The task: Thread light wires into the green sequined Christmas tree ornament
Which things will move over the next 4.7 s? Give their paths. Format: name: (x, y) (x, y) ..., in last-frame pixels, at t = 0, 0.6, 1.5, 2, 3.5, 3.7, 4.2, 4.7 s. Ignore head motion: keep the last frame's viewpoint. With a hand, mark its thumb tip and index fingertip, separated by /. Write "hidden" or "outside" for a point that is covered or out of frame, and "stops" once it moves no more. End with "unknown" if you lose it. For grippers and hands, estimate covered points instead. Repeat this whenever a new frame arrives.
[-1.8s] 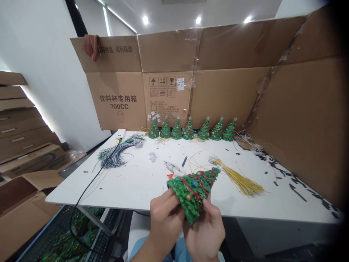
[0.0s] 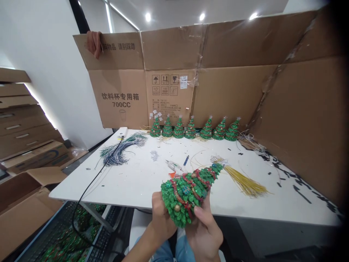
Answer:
green sequined Christmas tree ornament: (189, 191) (175, 190) (179, 186) (191, 183) stops
left hand: (184, 204)/(184, 213) (172, 204)/(174, 204) (176, 198)/(177, 203) (169, 208)/(181, 198) (171, 198)/(177, 195) (170, 198)/(177, 195) (169, 197)/(177, 195) (171, 196)/(177, 191)
right hand: (198, 202)/(203, 175) (189, 196)/(186, 172) (184, 197)/(191, 171) (184, 194)/(204, 171) (176, 196)/(202, 175) (175, 196)/(202, 174) (175, 194)/(201, 173) (177, 193)/(202, 173)

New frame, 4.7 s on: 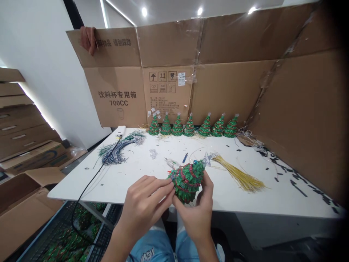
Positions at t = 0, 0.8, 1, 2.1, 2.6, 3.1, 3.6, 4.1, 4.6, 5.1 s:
green sequined Christmas tree ornament: (188, 180) (186, 179) (186, 179) (189, 183) (186, 186) (187, 189) stops
left hand: (170, 192)/(176, 188) (171, 190)/(177, 186) (170, 188)/(176, 187) (179, 186)/(181, 191) (185, 192)/(186, 201) (184, 195)/(186, 202) (184, 194)/(183, 204) (183, 195)/(183, 207) (185, 195)/(185, 205) (183, 199)/(184, 210)
right hand: (176, 190)/(200, 169) (175, 187)/(199, 168) (174, 187)/(198, 167) (204, 179)/(192, 169) (201, 183)/(195, 170) (200, 191)/(200, 174) (196, 190)/(202, 174) (195, 189)/(200, 173) (200, 191)/(199, 174) (199, 196)/(198, 174)

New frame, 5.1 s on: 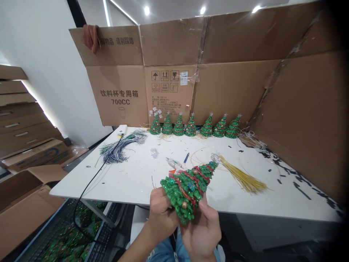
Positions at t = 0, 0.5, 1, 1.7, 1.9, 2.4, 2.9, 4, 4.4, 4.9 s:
green sequined Christmas tree ornament: (187, 189) (186, 187) (183, 187) (174, 187) (174, 187) (174, 185) (176, 184) (184, 185) (182, 182) (182, 182)
left hand: (185, 199)/(186, 210) (185, 196)/(185, 207) (181, 197)/(184, 203) (174, 200)/(175, 209) (175, 199)/(175, 208) (173, 198)/(175, 202) (175, 198)/(176, 202) (183, 200)/(184, 204) (177, 192)/(180, 201) (179, 194)/(182, 201)
right hand: (201, 197)/(200, 174) (196, 193)/(196, 172) (199, 191)/(196, 171) (191, 189)/(186, 169) (190, 190)/(185, 170) (188, 188)/(185, 168) (189, 187)/(183, 170) (193, 194)/(188, 173) (194, 186)/(188, 171) (193, 187)/(187, 172)

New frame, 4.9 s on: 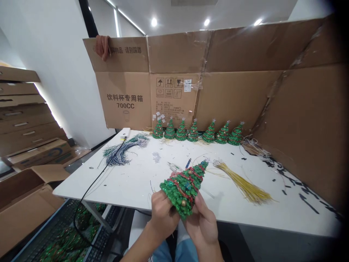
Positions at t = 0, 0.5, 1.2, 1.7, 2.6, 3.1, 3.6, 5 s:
right hand: (195, 194)/(189, 178) (196, 194)/(192, 178) (197, 193)/(193, 191) (198, 194)/(192, 179) (200, 194)/(197, 188) (199, 196)/(197, 189) (196, 193)/(195, 187) (196, 196)/(194, 181)

